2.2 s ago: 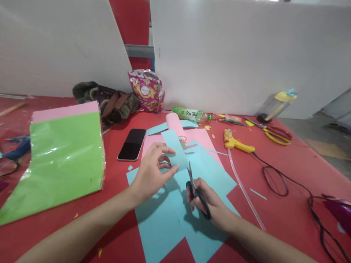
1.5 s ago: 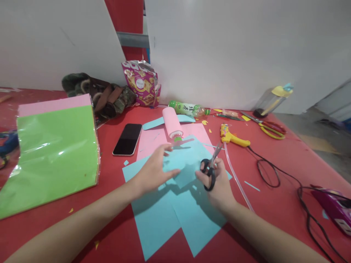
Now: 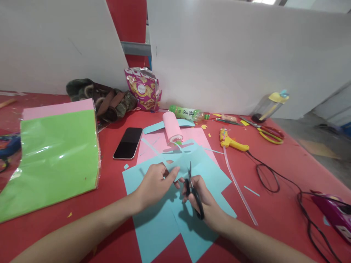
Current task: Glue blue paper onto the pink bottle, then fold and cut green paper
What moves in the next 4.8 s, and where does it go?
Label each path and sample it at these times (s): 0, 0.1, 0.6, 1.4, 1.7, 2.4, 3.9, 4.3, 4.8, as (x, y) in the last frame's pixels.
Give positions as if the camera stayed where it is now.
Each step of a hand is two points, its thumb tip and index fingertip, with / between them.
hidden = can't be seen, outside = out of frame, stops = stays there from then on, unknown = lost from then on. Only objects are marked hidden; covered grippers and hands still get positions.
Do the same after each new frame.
black-handled scissors: (191, 188) (191, 190) (191, 189) (190, 189) (189, 190) (189, 191) (187, 193) (187, 194) (184, 197)
left hand: (180, 168)/(179, 179) (181, 167)/(180, 181) (181, 168)/(181, 181) (177, 164)/(169, 177) (177, 163)/(170, 174) (182, 171)/(179, 179) (175, 166)/(165, 174) (181, 166)/(177, 170) (175, 165)/(171, 170)
right hand: (191, 193)/(191, 191) (190, 193)/(191, 191) (191, 195)/(191, 193) (188, 195)/(191, 193) (185, 197)/(190, 194) (189, 197)/(190, 191) (179, 202)/(193, 202) (187, 200)/(192, 201) (190, 198)/(185, 202)

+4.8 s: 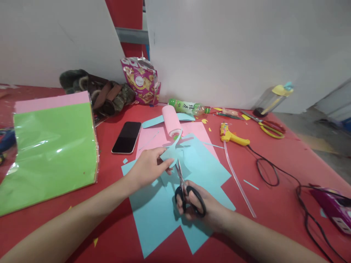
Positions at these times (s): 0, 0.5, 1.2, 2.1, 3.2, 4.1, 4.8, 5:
small blue paper piece: (172, 156) (175, 162) (176, 162) (174, 160) (174, 166) stops
left hand: (175, 159)/(171, 164) (180, 168)/(174, 169) (181, 169)/(173, 169) (176, 162)/(170, 156) (176, 168)/(173, 160) (179, 165)/(175, 157) (178, 169)/(176, 155) (176, 167)/(174, 153)
right hand: (191, 192)/(185, 196) (193, 193)/(189, 191) (191, 191)/(190, 191) (188, 192)/(191, 191) (189, 195)/(192, 192) stops

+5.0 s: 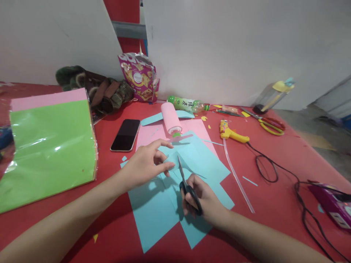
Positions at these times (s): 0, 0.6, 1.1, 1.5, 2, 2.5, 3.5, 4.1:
small blue paper piece: (173, 160) (176, 158) (175, 164) (175, 163) (176, 161) (175, 163) (172, 165) (172, 168)
left hand: (175, 164)/(173, 150) (181, 161)/(174, 167) (183, 166)/(177, 176) (182, 168)/(176, 176) (178, 164)/(166, 173) (179, 166)/(171, 176) (173, 170)/(156, 175) (177, 171)/(163, 183)
right hand: (187, 194)/(191, 191) (189, 192)/(192, 192) (189, 194)/(191, 192) (188, 195)/(191, 193) (187, 194)/(193, 192) (187, 195)/(191, 193) (186, 198)/(192, 194) (185, 201)/(189, 196)

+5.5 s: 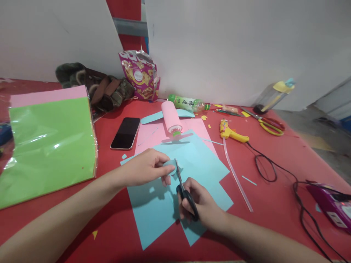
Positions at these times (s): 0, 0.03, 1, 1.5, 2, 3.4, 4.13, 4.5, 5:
small blue paper piece: (171, 167) (171, 167) (171, 170) (171, 167) (170, 163) (171, 158) (175, 168) stops
left hand: (178, 169)/(168, 181) (178, 170)/(168, 181) (176, 172)/(165, 185) (173, 169)/(160, 182) (169, 166)/(160, 176) (173, 158)/(168, 162) (178, 166)/(172, 171) stops
right hand: (184, 199)/(188, 196) (184, 199)/(188, 196) (186, 200)/(190, 195) (185, 200)/(191, 195) (185, 199)/(192, 195) (184, 192)/(192, 190) (191, 197)/(192, 192) (192, 198)/(192, 192) (189, 196)/(192, 192)

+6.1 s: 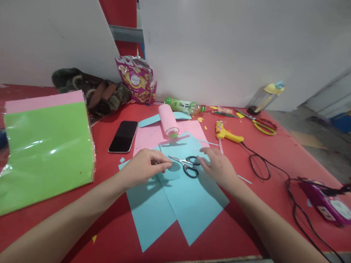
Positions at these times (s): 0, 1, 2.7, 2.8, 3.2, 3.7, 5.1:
small blue paper piece: (174, 167) (168, 172) (171, 173) stops
yellow hot glue gun: (225, 134) (221, 131) (206, 143) (205, 145) (200, 148) stops
left hand: (173, 165)/(171, 169) (165, 168)/(165, 171) (167, 127)/(170, 118) (168, 127)/(173, 119) (170, 129)/(175, 122) (169, 129)/(174, 122) (167, 128)/(172, 119)
right hand: (201, 157)/(200, 153) (222, 140)/(221, 133) (201, 153)/(198, 153) (199, 154)/(199, 155) (198, 155)/(201, 157) (199, 156)/(202, 157) (200, 154)/(205, 158)

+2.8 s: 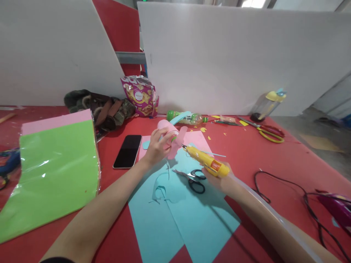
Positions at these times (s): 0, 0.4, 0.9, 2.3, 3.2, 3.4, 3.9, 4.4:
small blue paper piece: (175, 189) (175, 189) (175, 189) (175, 189) (175, 189) (173, 191) (177, 169) (185, 145)
right hand: (203, 169)/(203, 170) (202, 170)/(205, 172) (203, 171)/(206, 172) (204, 169)/(210, 172) (191, 180)/(187, 177) (176, 201)/(171, 197) (185, 168)/(180, 173) (192, 141)/(188, 144)

